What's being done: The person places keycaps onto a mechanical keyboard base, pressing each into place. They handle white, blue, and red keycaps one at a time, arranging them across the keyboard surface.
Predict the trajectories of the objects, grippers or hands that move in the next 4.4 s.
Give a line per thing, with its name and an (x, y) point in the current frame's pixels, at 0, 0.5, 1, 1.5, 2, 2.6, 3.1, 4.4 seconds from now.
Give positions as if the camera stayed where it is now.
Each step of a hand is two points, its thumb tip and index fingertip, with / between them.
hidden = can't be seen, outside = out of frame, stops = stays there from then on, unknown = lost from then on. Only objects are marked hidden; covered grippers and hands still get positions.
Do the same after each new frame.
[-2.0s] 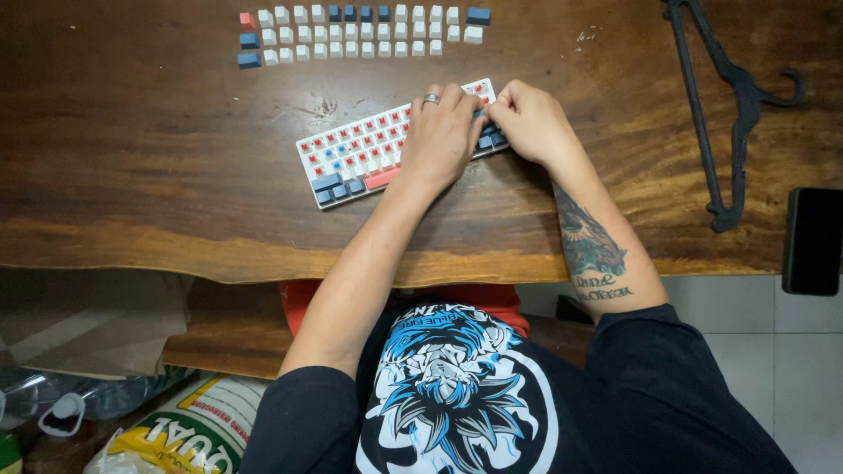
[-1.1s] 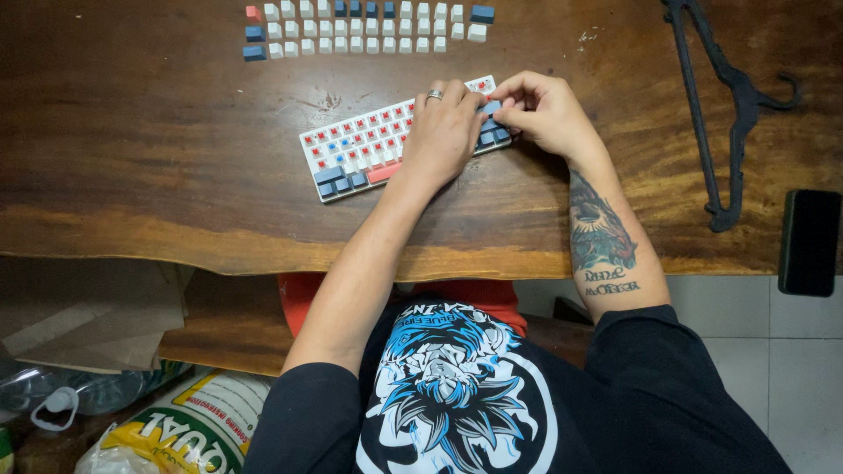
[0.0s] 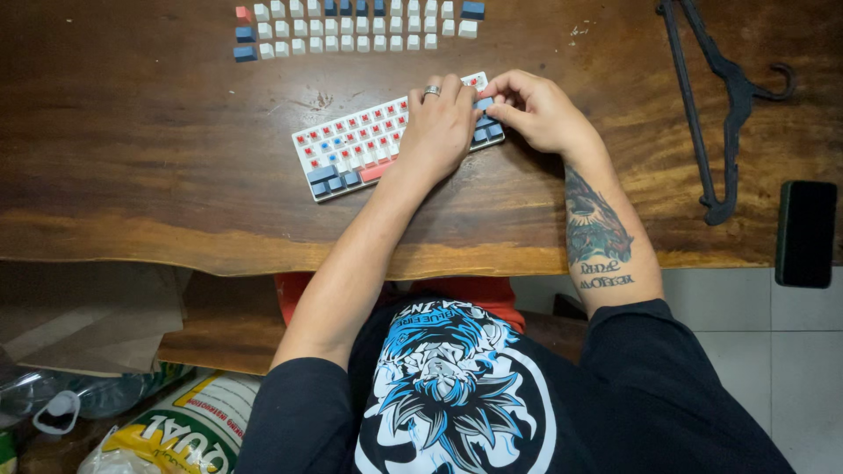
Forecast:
white mechanical keyboard: (398, 136) (402, 136) (398, 132) (402, 131) (398, 127) (397, 126) (392, 126) (369, 122)
wide blue keycap: (482, 104) (490, 103) (469, 75) (447, 85) (448, 32) (447, 25) hidden (391, 27)
wide blue keycap: (321, 172) (321, 172) (321, 172) (321, 172) (321, 172) (321, 172) hidden (312, 156)
left hand: (480, 114)/(470, 98) (476, 107)/(473, 98) (463, 81)/(457, 69) (436, 92)/(440, 72) (418, 145)/(391, 101) (419, 144)/(390, 104) (373, 168)/(343, 118) (313, 173)/(299, 154)
right hand: (488, 112)/(486, 98) (493, 109)/(492, 95) (494, 77)/(493, 61) (457, 95)/(457, 76) (466, 38)/(470, 22) (464, 29)/(468, 16) (431, 53)/(430, 30) (327, 163)/(328, 141)

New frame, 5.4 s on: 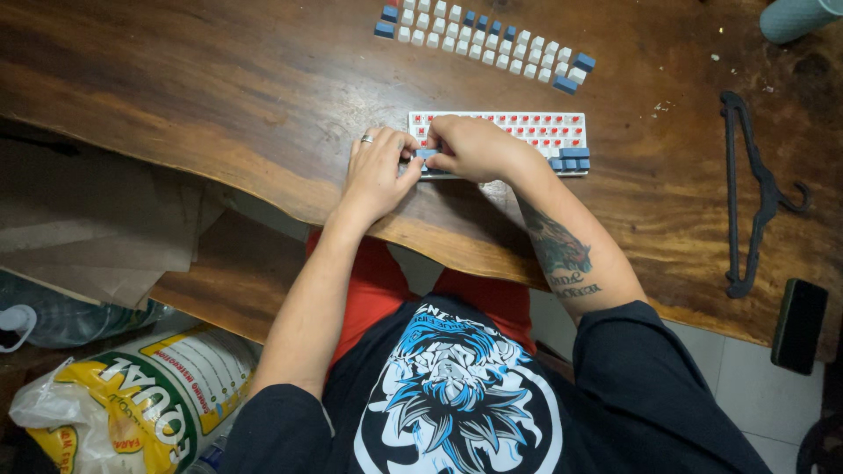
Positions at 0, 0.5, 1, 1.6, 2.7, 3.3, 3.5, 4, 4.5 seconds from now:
wide blue keycap: (425, 153) (427, 152) (426, 148) (406, 119) (376, 50) stops
left hand: (418, 163)/(413, 149) (420, 159)/(414, 146) (418, 157)/(414, 142) (408, 129)/(406, 108) (368, 54)/(369, 39) (402, 112)/(398, 90) (429, 166)/(426, 143) (429, 176)/(415, 131) (432, 179)/(427, 144)
right hand: (431, 165)/(440, 146) (431, 163)/(440, 147) (430, 161)/(441, 144) (418, 119)/(430, 113) (395, 85)/(391, 55) (440, 125)/(438, 94) (448, 159)/(446, 140) (443, 160)/(439, 145) (447, 159)/(447, 147)

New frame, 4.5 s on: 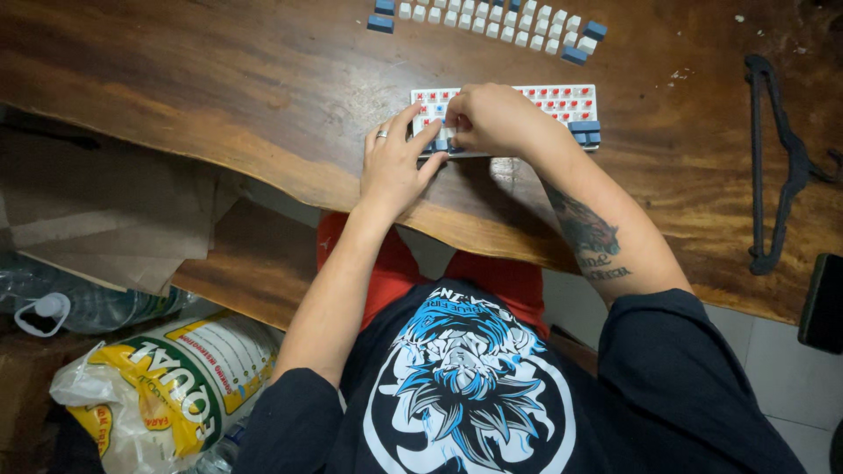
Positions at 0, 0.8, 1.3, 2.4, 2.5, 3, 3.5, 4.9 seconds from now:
small white keycap: (444, 133) (450, 131) (448, 130) (444, 129) (445, 130) (454, 127) (459, 122) (405, 22)
left hand: (444, 160)/(437, 123) (444, 158)/(445, 122) (443, 157)/(448, 123) (446, 140)/(443, 116) (449, 138)/(448, 118) (449, 136)/(444, 123) (452, 122)/(444, 122) (430, 134)/(412, 116)
right hand: (459, 138)/(458, 125) (457, 139)/(461, 127) (454, 138)/(459, 123) (473, 125)/(471, 108) (474, 127)/(474, 111) (472, 137)/(474, 124) (459, 132)/(462, 114) (409, 29)/(417, 15)

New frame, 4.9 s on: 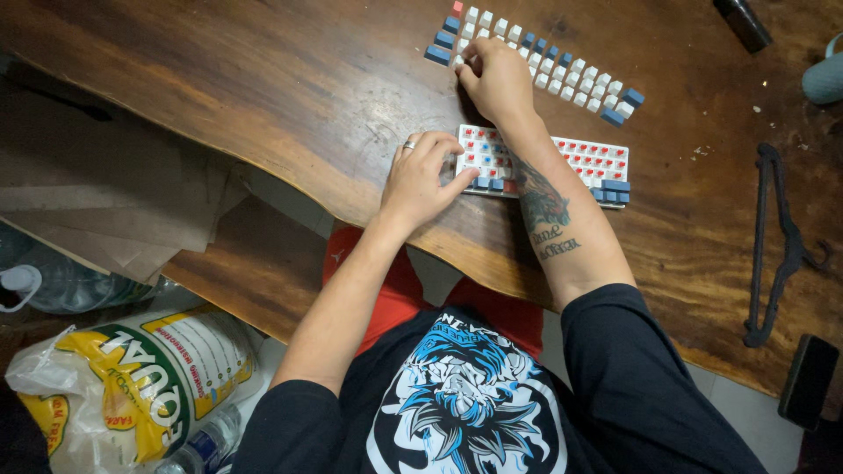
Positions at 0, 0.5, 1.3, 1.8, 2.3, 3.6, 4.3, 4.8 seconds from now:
white mechanical keyboard: (543, 166) (547, 165) (546, 167) (545, 169) (545, 160) (560, 171) (552, 172) (551, 172)
left hand: (473, 173)/(458, 152) (476, 173)/(459, 154) (477, 175)/(462, 156) (480, 208)/(476, 142) (475, 191)/(474, 138) (499, 188)/(504, 171) stops
right hand: (459, 68)/(468, 57) (474, 44)/(473, 34) (484, 34)/(491, 30) (499, 133)/(503, 125) (514, 189)/(515, 167) (511, 185)/(513, 170) (517, 197)/(524, 173) (520, 201)/(529, 175)

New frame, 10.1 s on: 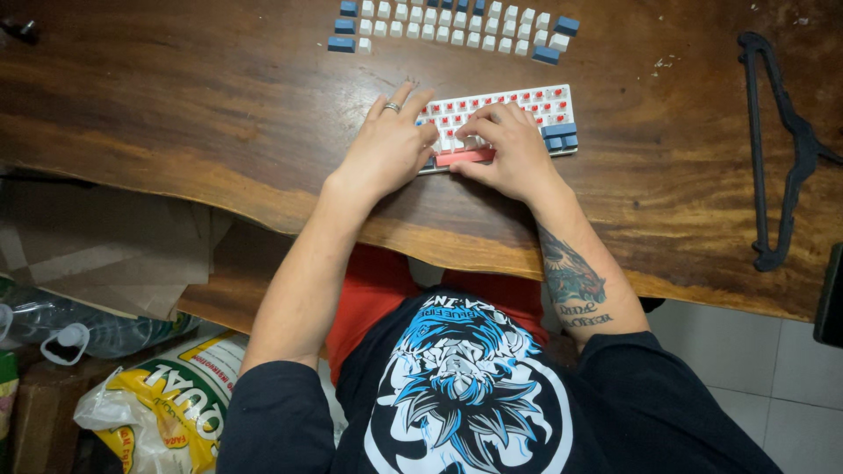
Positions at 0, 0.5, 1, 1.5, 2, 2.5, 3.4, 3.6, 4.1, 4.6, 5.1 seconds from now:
left hand: (431, 148)/(429, 140) (429, 150)/(417, 153) (429, 156)/(427, 146) stops

